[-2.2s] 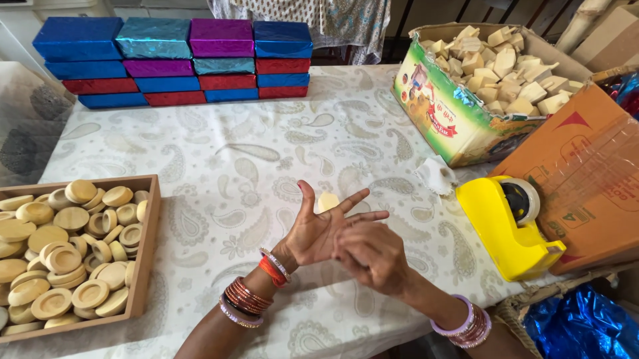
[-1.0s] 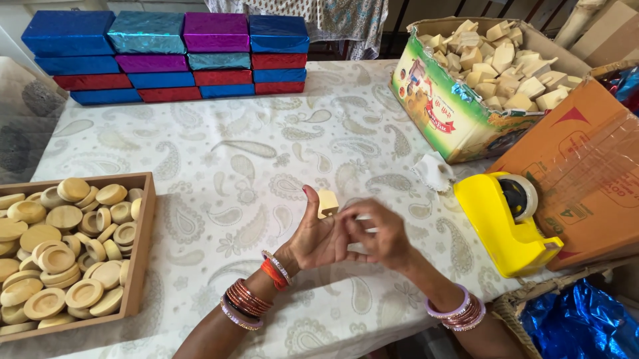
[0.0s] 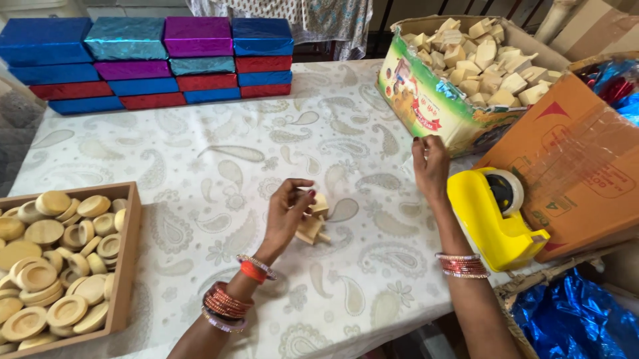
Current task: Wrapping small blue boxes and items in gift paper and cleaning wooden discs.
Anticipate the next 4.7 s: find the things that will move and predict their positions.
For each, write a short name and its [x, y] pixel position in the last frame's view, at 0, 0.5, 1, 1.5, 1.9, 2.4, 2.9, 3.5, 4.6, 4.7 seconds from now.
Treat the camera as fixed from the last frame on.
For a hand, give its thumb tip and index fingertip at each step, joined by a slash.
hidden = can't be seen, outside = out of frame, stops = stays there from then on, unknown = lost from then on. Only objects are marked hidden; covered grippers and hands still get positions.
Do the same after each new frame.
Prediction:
white cloth: [412, 166] [412, 166] [417, 160] [277, 187] [272, 182] [316, 171] [323, 170] [339, 162] [274, 184] [275, 182]
wooden spinning top with peg: [310, 230] [310, 230] [310, 212] [289, 189] [289, 187] [299, 187] [298, 188] [300, 186] stops
left hand: [311, 195]/[311, 184] [328, 218]/[294, 188] [315, 218]/[304, 195] [289, 188]/[290, 169] [292, 189]/[292, 170] [292, 189]/[292, 169] [292, 189]/[295, 171] [286, 184]/[297, 170] [303, 194]/[302, 170] [305, 194]/[305, 168]
right hand: [414, 144]/[416, 149] [409, 163]/[428, 140] [415, 163]/[413, 155] [320, 192]/[297, 172] [320, 202]/[298, 178] [342, 167]/[328, 154] [345, 166]/[334, 165] [369, 152]/[359, 149] [315, 199]/[307, 168] [318, 197]/[309, 166]

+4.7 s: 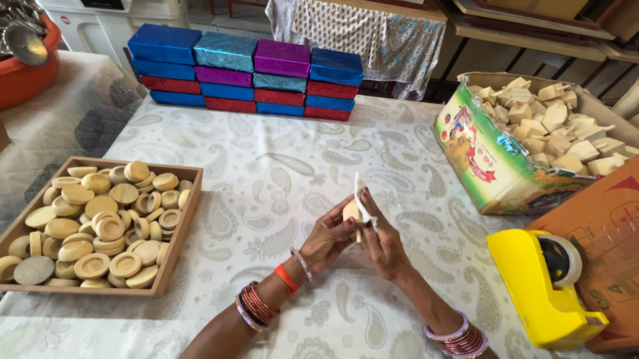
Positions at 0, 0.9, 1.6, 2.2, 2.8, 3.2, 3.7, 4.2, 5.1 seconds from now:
white cloth: [361, 200] [348, 210] [363, 205] [343, 213] [344, 222] [338, 223] [356, 211] [352, 221] [348, 217]
wooden spinning top with peg: [351, 211] [335, 204] [353, 213] [336, 206] [334, 208] [345, 215] [358, 224] [353, 216] [345, 209]
left hand: [352, 220]/[355, 196] [341, 215]/[341, 191] [344, 216]/[353, 201] [338, 211]/[340, 201] [340, 211]/[346, 204] [341, 208]/[348, 202] [352, 215]/[358, 212] [350, 213]/[357, 207] [346, 211]/[348, 207]
right hand: [365, 226]/[363, 196] [358, 237]/[351, 206] [367, 226]/[362, 196] [353, 243]/[352, 205] [344, 255]/[352, 206] [344, 262]/[352, 209] [358, 256]/[362, 201] [354, 257]/[358, 206] [354, 237]/[350, 206]

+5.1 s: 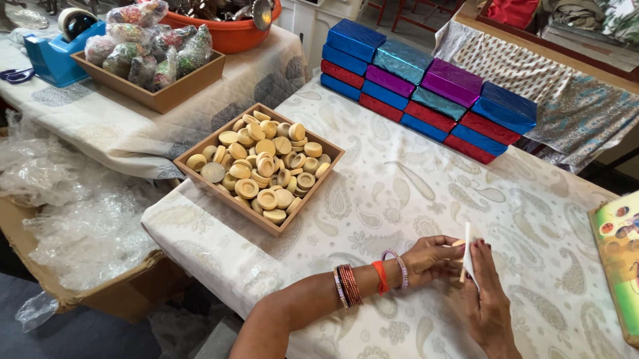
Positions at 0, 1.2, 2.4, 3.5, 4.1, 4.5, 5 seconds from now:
white cloth: [468, 255] [477, 247] [474, 253] [471, 262] [493, 259] [496, 258] [501, 251]
wooden spinning top with peg: [460, 247] [465, 256] [461, 258] [464, 244] [481, 270] [483, 262] [483, 254]
left hand: [461, 249]/[463, 247] [463, 251]/[469, 249] [463, 249]/[469, 241] [465, 247]/[470, 235] [475, 267]/[481, 255] [480, 264]/[484, 250] [479, 252]/[483, 243]
right hand: [466, 278]/[475, 245] [480, 279]/[483, 245] [479, 284]/[477, 252] [486, 286]/[492, 252] [498, 285]/[504, 250] [489, 279]/[509, 246] [502, 265]/[503, 242]

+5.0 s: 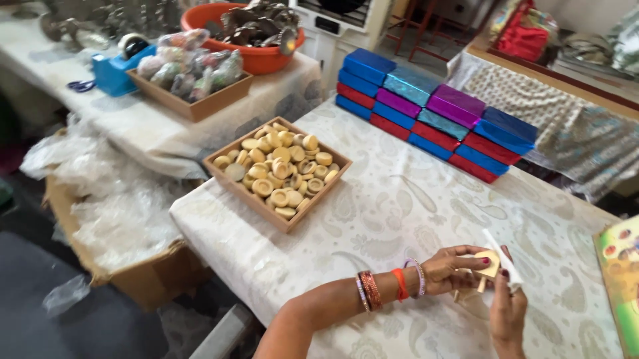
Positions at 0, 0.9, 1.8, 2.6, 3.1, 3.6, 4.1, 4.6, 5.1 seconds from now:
white cloth: [502, 259] [508, 257] [492, 262] [501, 266] [470, 268] [499, 265] [502, 262] [472, 270] [471, 270]
wooden spinning top with peg: [486, 263] [482, 267] [475, 251] [481, 259] [482, 264] [482, 269] [485, 269] [469, 252] [466, 253]
left hand: [482, 261]/[487, 254] [476, 263]/[481, 253] [471, 252]/[479, 244] [475, 258]/[484, 252] [468, 257]/[474, 247] [477, 264]/[485, 257] [475, 263]/[485, 258] [469, 255]/[476, 249] [469, 258]/[477, 251]
right hand: [502, 272]/[505, 251] [495, 275]/[509, 254] [483, 278]/[502, 253] [496, 282]/[510, 256] [470, 286]/[486, 258] [486, 284]/[501, 257] [486, 285]/[506, 257] [465, 286]/[482, 256] [460, 293]/[479, 260]

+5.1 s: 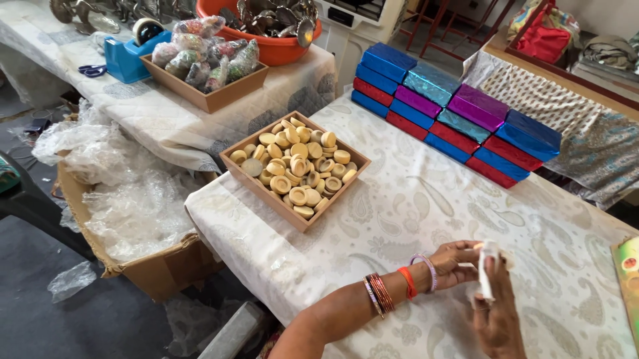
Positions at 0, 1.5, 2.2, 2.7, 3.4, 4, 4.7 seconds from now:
white cloth: [487, 269] [507, 266] [529, 263] [505, 263] [513, 268] [530, 268] [537, 269]
wooden spinning top with peg: [478, 251] [491, 254] [510, 270] [492, 256] [498, 255] [512, 265] [516, 272]
left hand: [483, 257]/[489, 249] [496, 253]/[487, 245] [505, 266]/[506, 258] [495, 259]/[493, 249] [489, 251]/[494, 251] [501, 262]/[507, 261] [501, 264]/[506, 260]
right hand: [477, 292]/[495, 258] [507, 282]/[511, 259] [523, 282]/[533, 259] [496, 277]/[516, 252] [504, 282]/[514, 257] [518, 284]/[535, 262] [523, 287]/[532, 265]

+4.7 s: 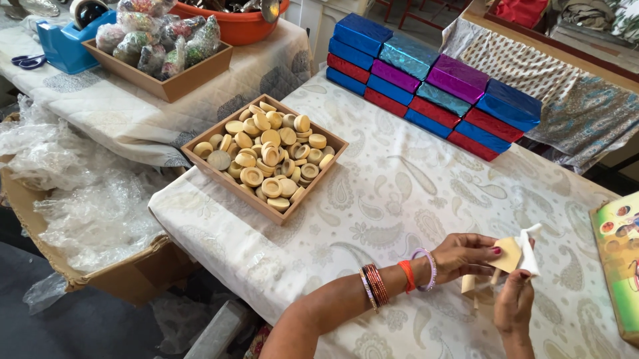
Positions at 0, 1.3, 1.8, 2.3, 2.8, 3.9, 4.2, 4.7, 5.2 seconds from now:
white cloth: [527, 251] [521, 260] [502, 252] [510, 250] [500, 256] [516, 256] [495, 259] [496, 255] [512, 252]
wooden spinning top with peg: [506, 254] [504, 270] [496, 264] [487, 258] [485, 242] [495, 256] [485, 241] [487, 246] [493, 247]
left hand: [491, 248]/[496, 242] [498, 262]/[499, 258] [486, 248]/[487, 247] [487, 248]/[489, 242] [480, 242]/[477, 237] [486, 252]/[486, 244] [483, 244]/[484, 240] [483, 247]/[485, 243] [494, 248]/[499, 251]
right hand: [514, 271]/[522, 247] [521, 276]/[519, 252] [495, 276]/[500, 248] [497, 270]/[506, 245] [495, 270]/[507, 244] [498, 279]/[517, 249] [490, 279]/[509, 248] [482, 278]/[504, 245] [503, 275]/[517, 245]

